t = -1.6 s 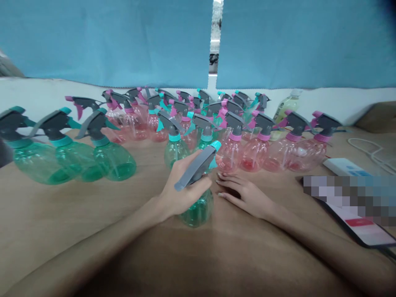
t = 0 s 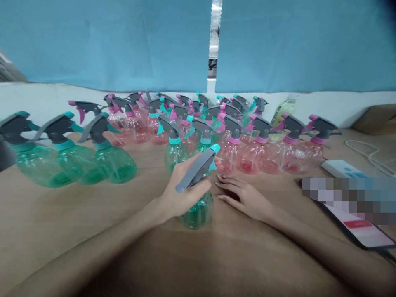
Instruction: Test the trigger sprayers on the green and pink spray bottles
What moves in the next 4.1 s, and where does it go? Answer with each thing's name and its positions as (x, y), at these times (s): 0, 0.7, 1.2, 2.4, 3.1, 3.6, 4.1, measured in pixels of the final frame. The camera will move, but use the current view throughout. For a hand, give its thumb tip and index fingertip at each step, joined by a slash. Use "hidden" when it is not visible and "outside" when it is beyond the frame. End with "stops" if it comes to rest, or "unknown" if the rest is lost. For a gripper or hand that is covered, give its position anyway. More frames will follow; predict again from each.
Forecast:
left hand: (208, 179)/(207, 177) (207, 180)/(205, 178) (206, 181)/(213, 176) (207, 180)/(211, 172) (208, 179)/(212, 170) (205, 177)/(210, 171) (205, 176)/(213, 166)

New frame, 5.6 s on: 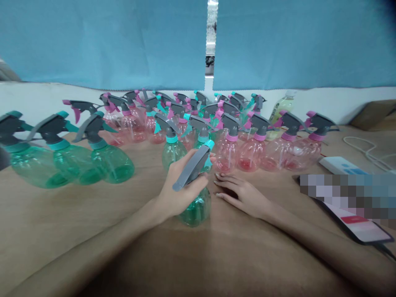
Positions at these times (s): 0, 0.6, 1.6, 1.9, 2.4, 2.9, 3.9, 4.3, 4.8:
green spray bottle with gray and teal trigger: (194, 196) (194, 195) (193, 196) (193, 195) (192, 197) (158, 200) (118, 192) (125, 176) (141, 161)
left hand: (204, 177)/(207, 169) (202, 178)/(206, 168) (199, 176)/(207, 170) (202, 176)/(205, 172) (206, 174)/(211, 157) (172, 179)/(174, 159) (132, 172)/(126, 144) (112, 193)/(108, 164) (112, 220)/(120, 206)
right hand: (220, 197)/(213, 184) (220, 197)/(213, 183) (220, 197)/(213, 184) (219, 197)/(214, 184) (218, 199)/(211, 191) (181, 228)/(178, 191) (111, 214)/(135, 171) (130, 187)/(147, 168) (132, 174)/(153, 149)

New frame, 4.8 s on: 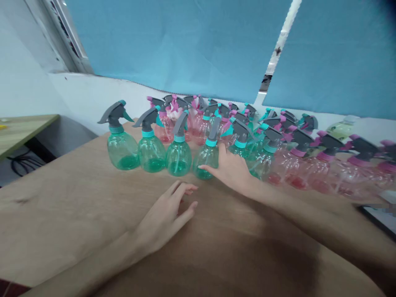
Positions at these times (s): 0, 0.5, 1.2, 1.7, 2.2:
green spray bottle with gray and teal trigger: (238, 151) (238, 151) (236, 154) (247, 176) (300, 220)
left hand: (193, 203)/(197, 192) (202, 205)/(204, 196) (227, 219)/(227, 205) (236, 190)/(225, 175) (332, 213)/(295, 170)
right hand: (200, 165)/(217, 146) (207, 165)/(222, 140) (233, 157)/(244, 151) (241, 181)/(257, 167) (292, 238)/(301, 203)

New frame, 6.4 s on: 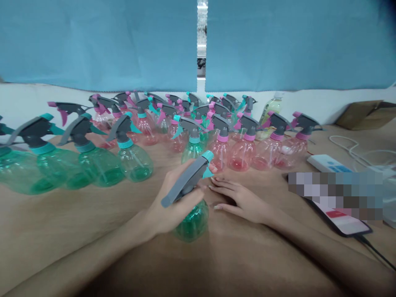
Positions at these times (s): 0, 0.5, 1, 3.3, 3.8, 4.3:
right hand: (217, 210)/(209, 187) (217, 210)/(209, 187) (217, 210)/(209, 187) (221, 203)/(214, 184) stops

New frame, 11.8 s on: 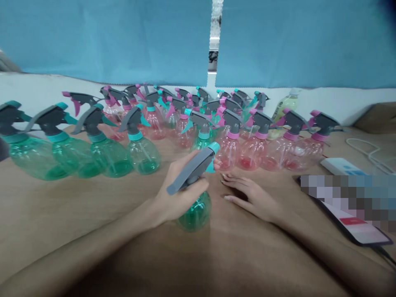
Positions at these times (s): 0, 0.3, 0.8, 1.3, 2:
right hand: (228, 200)/(221, 182) (228, 200)/(221, 181) (228, 200)/(221, 182) (228, 200)/(221, 181) (222, 219)/(214, 184)

